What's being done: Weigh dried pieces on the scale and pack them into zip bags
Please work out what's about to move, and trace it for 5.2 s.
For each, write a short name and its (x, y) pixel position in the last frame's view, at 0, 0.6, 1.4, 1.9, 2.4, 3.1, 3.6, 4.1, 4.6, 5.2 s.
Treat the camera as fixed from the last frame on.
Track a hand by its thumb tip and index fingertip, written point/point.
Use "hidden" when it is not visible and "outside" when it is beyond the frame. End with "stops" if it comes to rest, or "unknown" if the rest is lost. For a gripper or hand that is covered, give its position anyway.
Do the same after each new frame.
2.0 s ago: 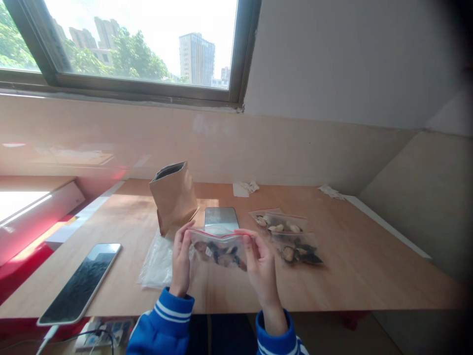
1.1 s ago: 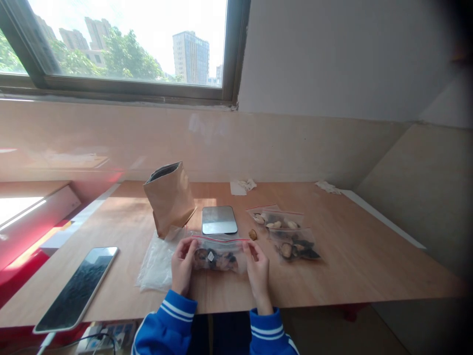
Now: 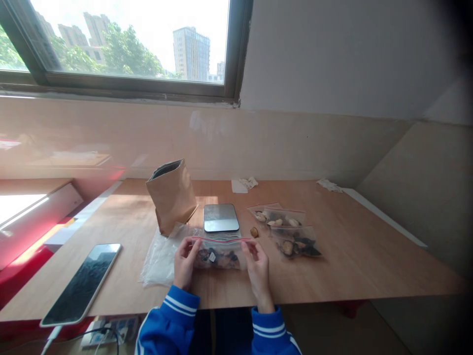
clear zip bag of dried pieces with white label: (220, 254) (219, 255) (219, 255) (218, 256) (216, 257) (215, 257) (214, 258) (213, 259) (211, 260) (216, 260)
left hand: (200, 242)/(201, 243) (200, 243)/(202, 243) (203, 246)/(204, 244) (207, 248)/(207, 246) (211, 250)/(213, 249) (210, 249)/(212, 250) (211, 251)/(212, 251) (212, 252)/(215, 252) (209, 250)/(212, 253) (182, 240)/(203, 249)
right hand: (243, 244)/(242, 243) (243, 244)/(240, 239) (238, 246)/(235, 240) (231, 246)/(229, 243) (223, 253)/(219, 245) (222, 249)/(222, 245) (218, 250)/(217, 252) (216, 252)/(216, 251) (216, 251)/(214, 255) (237, 249)/(232, 254)

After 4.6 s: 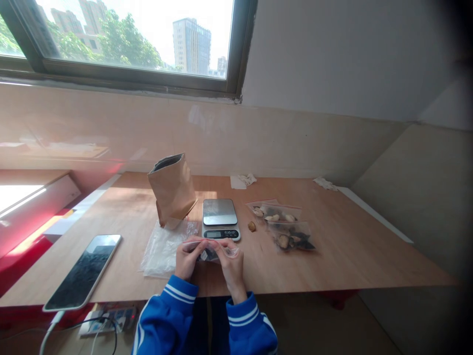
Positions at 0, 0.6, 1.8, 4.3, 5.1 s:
clear zip bag of dried pieces with white label: (210, 251) (215, 251) (295, 239) stops
brown kraft paper pouch: (172, 190) (172, 190) (174, 189) (193, 217) (178, 194)
left hand: (208, 242)/(211, 245) (182, 232)/(202, 241) (184, 223)/(159, 210) (178, 221)/(176, 209) (173, 217)/(168, 208)
right hand: (215, 243)/(213, 247) (235, 240)/(231, 245) (258, 229)/(253, 220) (201, 227)/(192, 218) (222, 218)/(221, 208)

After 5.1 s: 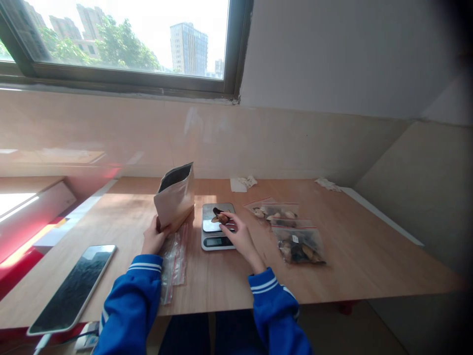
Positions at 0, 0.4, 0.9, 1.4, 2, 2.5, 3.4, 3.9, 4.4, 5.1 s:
right hand: (222, 225)/(221, 214) (223, 220)/(222, 209) (222, 223)/(220, 212) (226, 223)/(226, 212) (225, 223)/(223, 213) (226, 220)/(225, 209) (236, 214)/(237, 205) (236, 216)/(236, 208) (222, 225)/(220, 216) (220, 224)/(218, 215)

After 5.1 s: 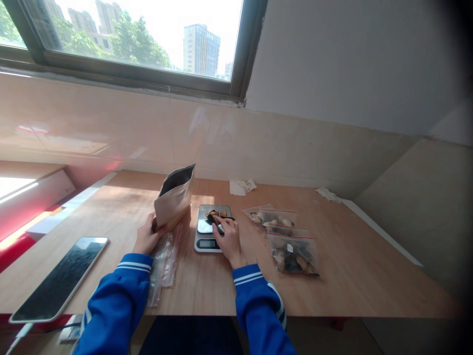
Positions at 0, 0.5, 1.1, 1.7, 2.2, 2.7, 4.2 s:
brown kraft paper pouch: (174, 198) (175, 198) (175, 199) (180, 204) (188, 216) (189, 225) (181, 207)
left hand: (167, 225)/(159, 212) (167, 225)/(159, 213) (167, 225)/(159, 212) (167, 227)/(162, 212) (169, 228)/(168, 213) (170, 228)/(169, 214) (166, 228)/(164, 214)
right hand: (215, 225)/(214, 217) (214, 228)/(212, 221) (213, 234)/(209, 223) (226, 218)/(218, 209) (202, 220)/(194, 223) (164, 252)/(164, 247) (236, 223)/(233, 224)

